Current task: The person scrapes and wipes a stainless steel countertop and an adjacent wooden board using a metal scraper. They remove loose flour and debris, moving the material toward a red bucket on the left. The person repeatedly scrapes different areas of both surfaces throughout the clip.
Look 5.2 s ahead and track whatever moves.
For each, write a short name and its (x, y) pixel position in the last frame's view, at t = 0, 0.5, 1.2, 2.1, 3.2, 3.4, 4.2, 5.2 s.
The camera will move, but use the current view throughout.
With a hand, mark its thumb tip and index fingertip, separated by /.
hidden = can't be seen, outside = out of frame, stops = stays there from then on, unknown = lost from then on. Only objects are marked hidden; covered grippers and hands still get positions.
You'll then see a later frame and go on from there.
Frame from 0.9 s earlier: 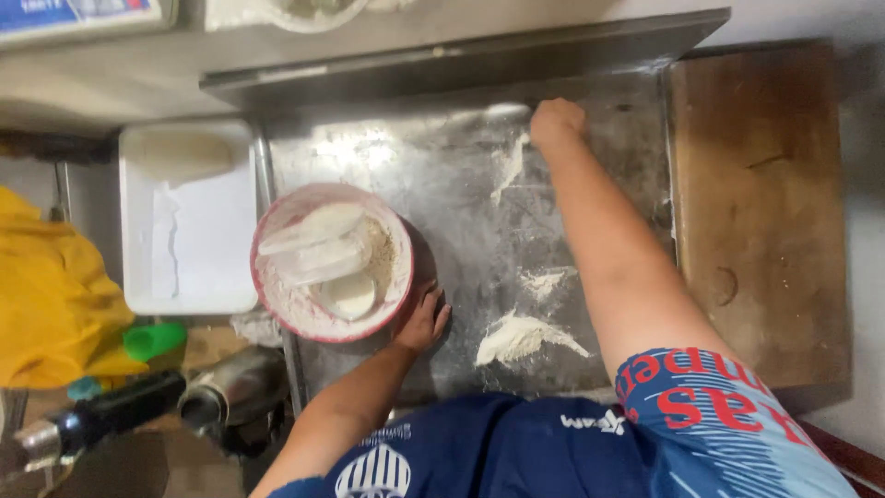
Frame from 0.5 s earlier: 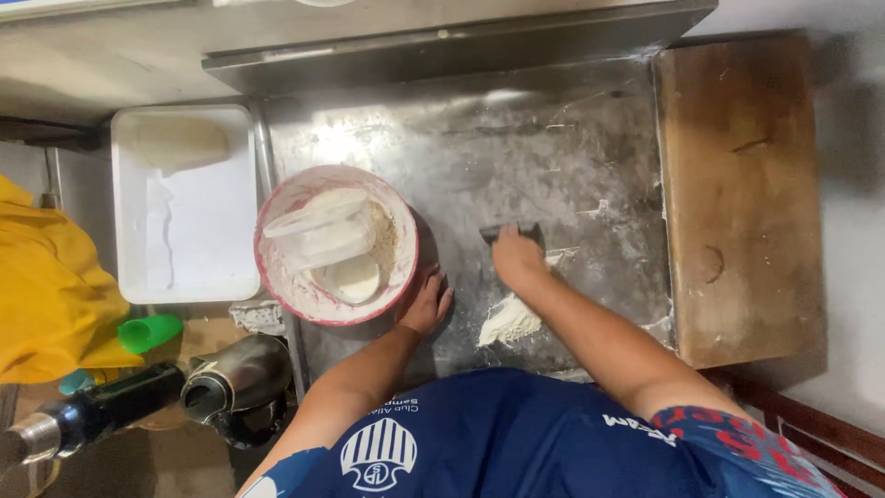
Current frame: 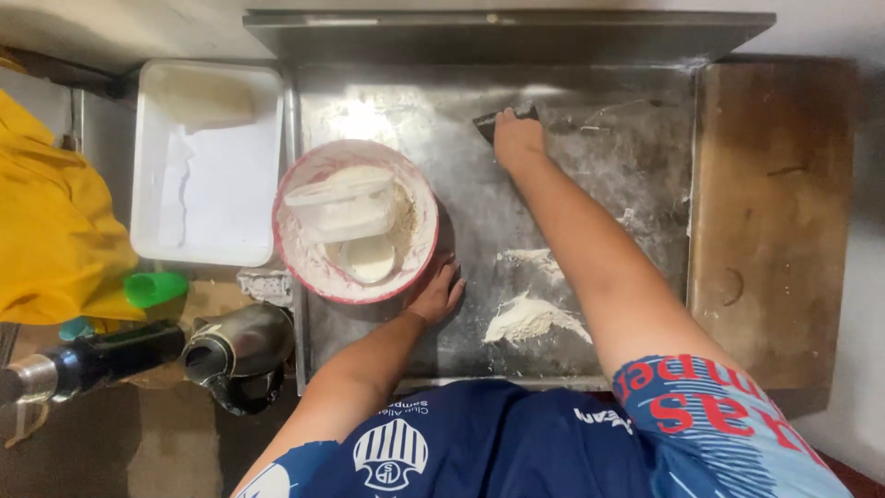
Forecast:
dark metal dough scraper: (501, 123) (530, 286) (563, 291) (597, 263) (640, 333) (636, 340) (609, 333) hidden
small pile of white flour: (530, 320) (530, 320) (527, 315) (524, 322) (524, 322) (524, 322) (524, 322) (509, 308)
right hand: (503, 133)/(502, 117) (532, 304)/(528, 283) (564, 298)/(561, 292) (592, 271)/(587, 279) (614, 337)/(625, 330) (605, 331)/(624, 323) (592, 344)/(591, 335) (521, 313)/(519, 313)

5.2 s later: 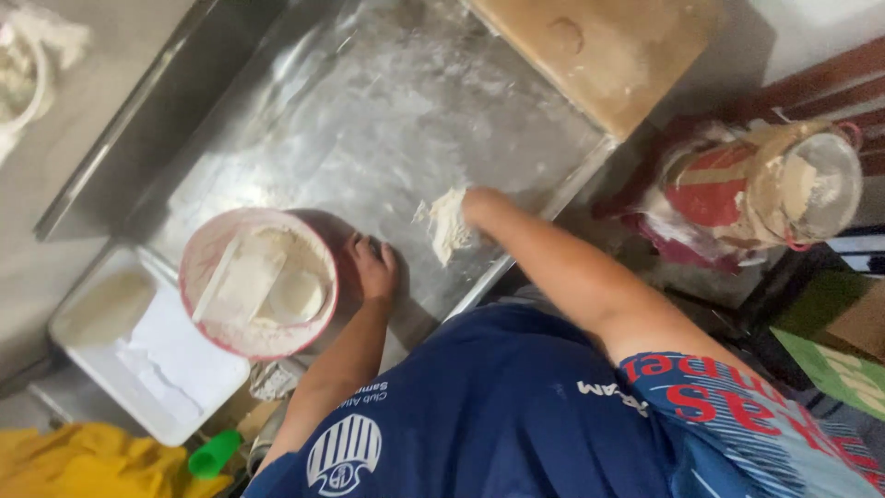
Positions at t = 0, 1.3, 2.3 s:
dark metal dough scraper: hidden (409, 163) (436, 147)
red floury bowl with plastic scoops: (259, 284) (256, 254) (389, 331)
small pile of white flour: (447, 223) (419, 200) (419, 200)
left hand: (385, 244)/(368, 238) (318, 274)/(330, 269) (467, 358)/(457, 339)
right hand: (466, 214)/(469, 214) (435, 174)/(414, 142) (460, 159)/(437, 134)

